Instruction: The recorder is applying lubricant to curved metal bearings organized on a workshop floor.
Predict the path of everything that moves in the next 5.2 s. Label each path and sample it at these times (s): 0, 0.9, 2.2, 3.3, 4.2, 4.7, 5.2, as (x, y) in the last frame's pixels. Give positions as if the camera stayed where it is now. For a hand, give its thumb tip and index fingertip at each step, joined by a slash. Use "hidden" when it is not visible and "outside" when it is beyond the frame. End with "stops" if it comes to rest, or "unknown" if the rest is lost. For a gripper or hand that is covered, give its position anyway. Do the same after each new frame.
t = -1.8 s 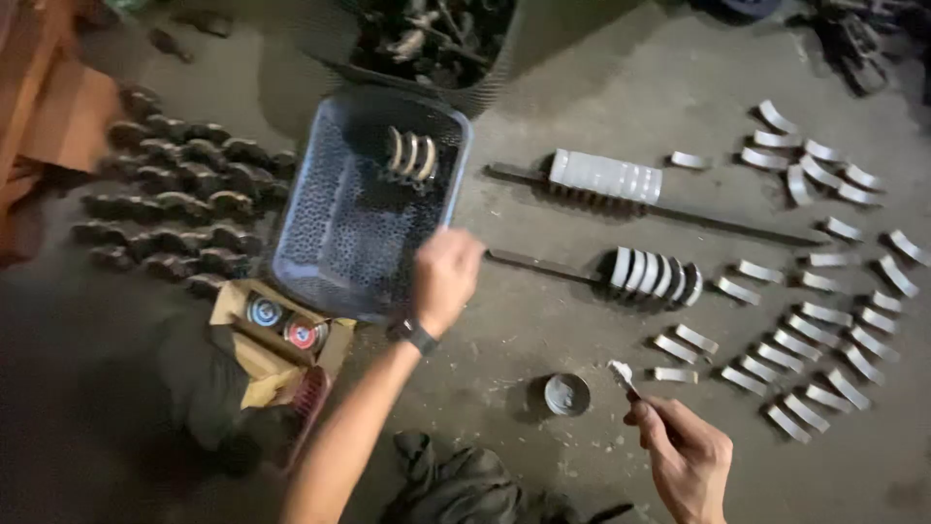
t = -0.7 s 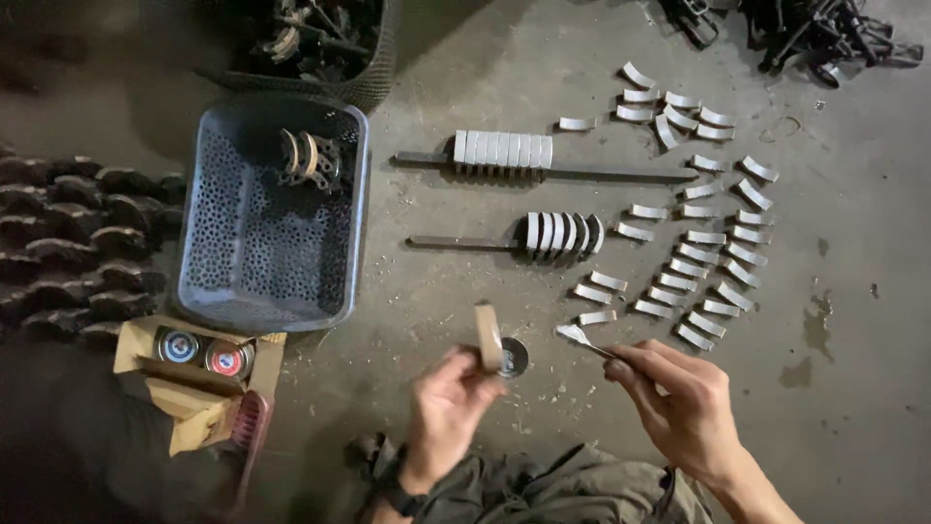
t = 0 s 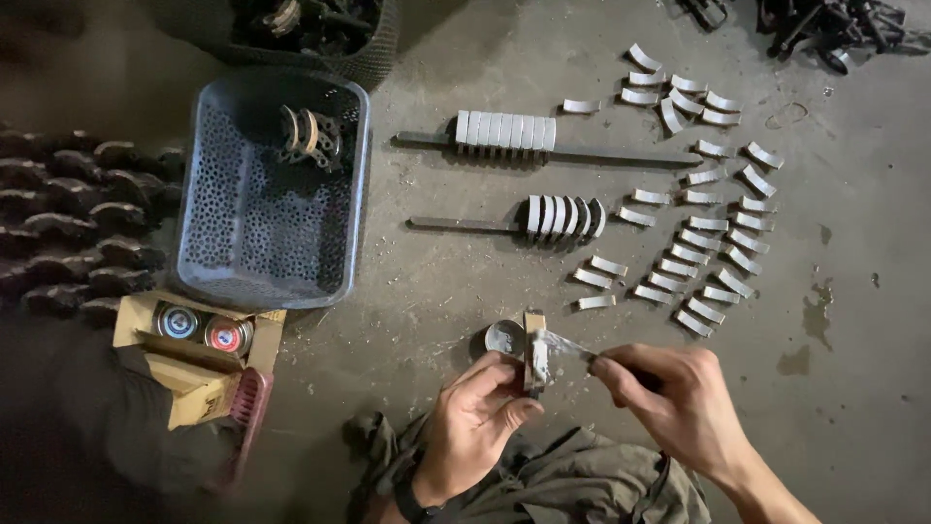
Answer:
small metal spatula: (579, 351) (585, 375) (612, 313) (549, 332) (583, 313) (578, 363) (573, 347)
curved metal bearing shoe: (535, 351) (549, 362) (513, 302) (528, 212) stops
curved metal bearing shoe: (310, 132) (310, 132) (310, 132) (308, 132) (393, 268) (522, 333) (526, 341)
left hand: (539, 407)/(533, 387) (549, 413)/(532, 387) (502, 334)/(509, 331) (309, 168)/(301, 158) (384, 277)/(397, 269) (529, 383)/(525, 363) (530, 393)/(526, 376)
right hand: (606, 365)/(596, 358) (604, 387)/(602, 377) (624, 334)/(623, 316) (559, 348)/(563, 332) (589, 329)/(595, 305) (604, 371)/(593, 370) (597, 361)/(590, 362)

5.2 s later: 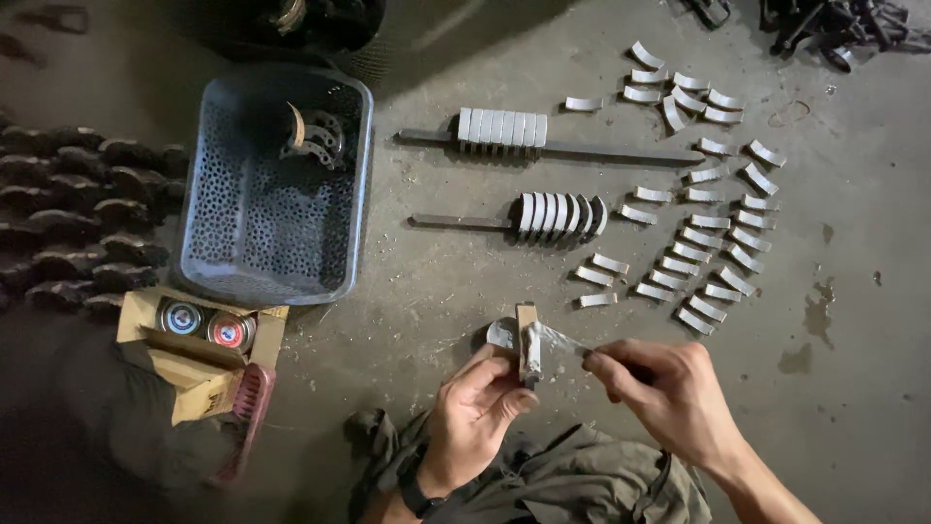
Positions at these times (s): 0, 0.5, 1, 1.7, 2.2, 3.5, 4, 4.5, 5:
small metal spatula: (576, 348) (573, 383) (587, 366) (613, 341) (613, 302) (541, 313) (580, 300) (557, 371) (574, 378)
curved metal bearing shoe: (528, 342) (536, 348) (551, 363) (538, 363) (503, 273) (518, 210) stops
curved metal bearing shoe: (297, 127) (297, 127) (297, 127) (297, 127) (297, 127) (292, 119) (440, 276) (534, 339) (524, 336)
left hand: (533, 395)/(529, 377) (540, 398)/(524, 372) (539, 411)/(528, 385) (526, 406)/(530, 400) (492, 302)/(497, 299) (287, 149)/(286, 143) (444, 318)/(446, 309) (541, 393)/(535, 371) (534, 384)/(524, 367)
right hand: (600, 362)/(593, 363) (591, 395)/(589, 383) (602, 373)/(603, 375) (631, 360)/(617, 352) (620, 321)/(617, 306) (546, 325)/(554, 311) (595, 316)/(593, 297) (577, 379)/(572, 382) (602, 394)/(599, 378)

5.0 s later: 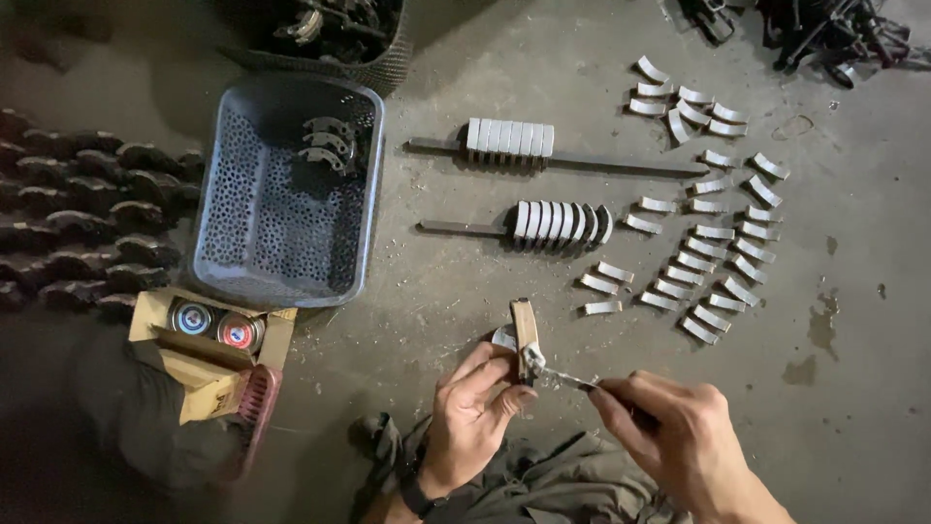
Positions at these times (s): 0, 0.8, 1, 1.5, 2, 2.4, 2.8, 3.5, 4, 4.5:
small metal spatula: (575, 383) (587, 367) (590, 366) (659, 326) (586, 348) (556, 342) (548, 340) (587, 376) (581, 373) (582, 402)
curved metal bearing shoe: (527, 341) (552, 370) (559, 380) (515, 302) (500, 222) stops
curved metal bearing shoe: (323, 156) (323, 156) (323, 156) (323, 156) (323, 156) (323, 156) (300, 154) (533, 352) (540, 364) (547, 367)
left hand: (536, 387)/(526, 372) (535, 418)/(529, 394) (538, 427)/(530, 402) (503, 333)/(510, 333) (507, 248)/(499, 237) (390, 214)/(386, 216) (319, 167)/(312, 171) (532, 398)/(532, 379) (540, 418)/(541, 394) (543, 419)/(532, 393)
right hand: (602, 399)/(599, 384) (604, 375)/(596, 371) (604, 372)/(604, 386) (665, 344)/(645, 346) (598, 363)/(583, 364) (570, 356)/(563, 363) (556, 359)/(557, 349) (615, 389)/(602, 389) (608, 388)/(602, 385) (604, 419)/(602, 406)

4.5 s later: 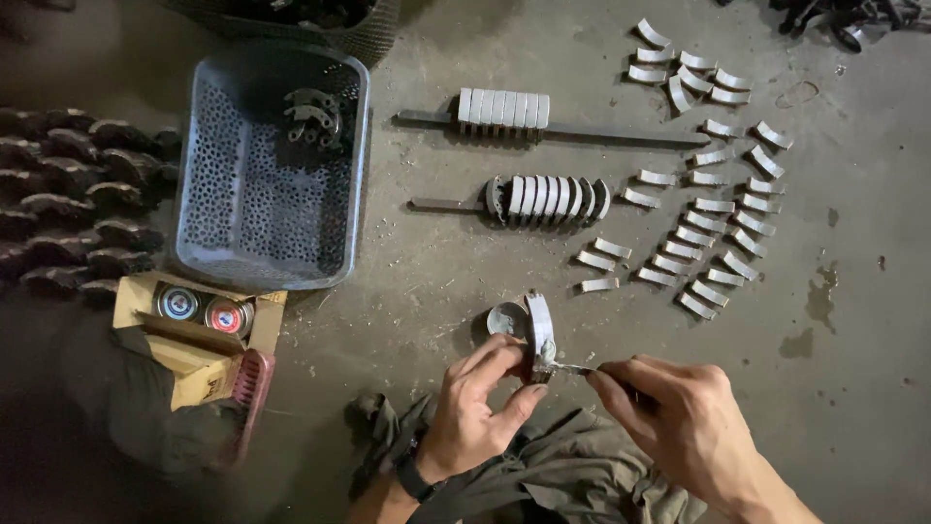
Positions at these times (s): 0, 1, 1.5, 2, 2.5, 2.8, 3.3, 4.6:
small metal spatula: (577, 370) (599, 348) (610, 297) (540, 242) (482, 221) (536, 249) (541, 301) (582, 330)
curved metal bearing shoe: (541, 335) (560, 369) (526, 330) (456, 206) (470, 198) (488, 200) (494, 192) (494, 192)
curved metal bearing shoe: (310, 114) (310, 114) (310, 114) (310, 114) (310, 114) (310, 114) (310, 114) (516, 306)
left hand: (537, 387)/(526, 362) (539, 411)/(537, 382) (522, 381)/(534, 359) (459, 234)/(460, 224) (468, 229)/(463, 216) (480, 229)/(479, 218) (436, 216)/(434, 201) (524, 355)/(519, 334)
right hand: (600, 386)/(597, 373) (614, 351)/(621, 375) (617, 317)/(617, 297) (537, 262)/(543, 256) (486, 229)/(498, 224) (526, 256)/(534, 268) (542, 314)/(548, 299) (612, 340)/(603, 333)

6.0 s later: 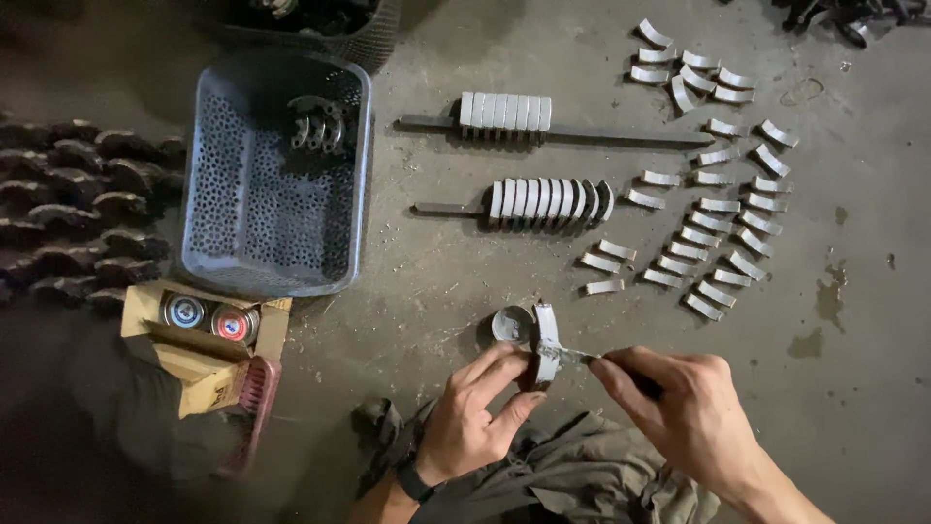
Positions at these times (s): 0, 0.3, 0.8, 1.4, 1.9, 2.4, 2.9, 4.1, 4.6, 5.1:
small metal spatula: (582, 357) (589, 354) (648, 309) (575, 313) (547, 315) (566, 290) (573, 350) (574, 370) (588, 354) (645, 299)
curved metal bearing shoe: (545, 345) (554, 360) (532, 329) (487, 192) stops
curved metal bearing shoe: (314, 103) (314, 103) (314, 103) (314, 103) (307, 102) (320, 122) (527, 316) (539, 344) (556, 365) (521, 310)
left hand: (538, 393)/(535, 363) (538, 402)/(537, 378) (526, 371)/(529, 368) (475, 218)/(473, 210) (322, 118)/(312, 121) (321, 155)/(333, 148) (530, 371)/(526, 340) (539, 395)/(518, 369) (540, 411)/(525, 382) (517, 351)/(521, 340)
right hand: (601, 368)/(601, 358) (602, 357)/(604, 357) (646, 331)/(630, 346) (587, 326)/(573, 331) (559, 321)/(553, 325) (573, 299)/(582, 285) (599, 356)/(591, 363) (591, 384)/(590, 372) (605, 359)/(604, 367) (648, 318)/(628, 331)

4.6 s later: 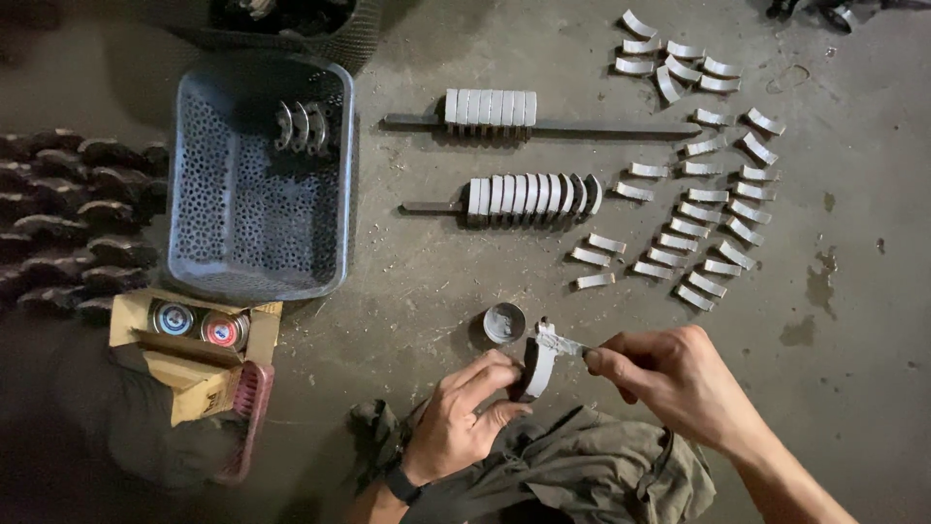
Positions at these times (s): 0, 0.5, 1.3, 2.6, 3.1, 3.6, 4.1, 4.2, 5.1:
small metal spatula: (577, 349) (633, 292) (539, 315) (599, 287) (529, 322) (526, 333) (537, 353) (541, 353) (542, 305)
small metal cup of gray paste: (503, 323) (503, 323) (503, 323) (461, 295) (481, 321) (484, 341) (486, 324) (495, 319) (509, 308)
curved metal bearing shoe: (541, 361) (509, 307) (450, 190) stops
left hand: (531, 407)/(515, 380) (509, 349)/(512, 338) (453, 234)/(449, 217) (466, 327)/(445, 278) (429, 287)/(479, 281) (444, 315)/(486, 302) (433, 283)/(494, 286) (443, 281)/(499, 284) (395, 259)/(374, 242)
right hand: (594, 354)/(595, 361) (637, 311)/(617, 325) (553, 325)/(547, 341) (611, 309)/(603, 299) (567, 351)/(558, 320) (547, 366)/(552, 342) (555, 369)/(543, 375) (562, 362)/(552, 360) (553, 325)/(547, 323)

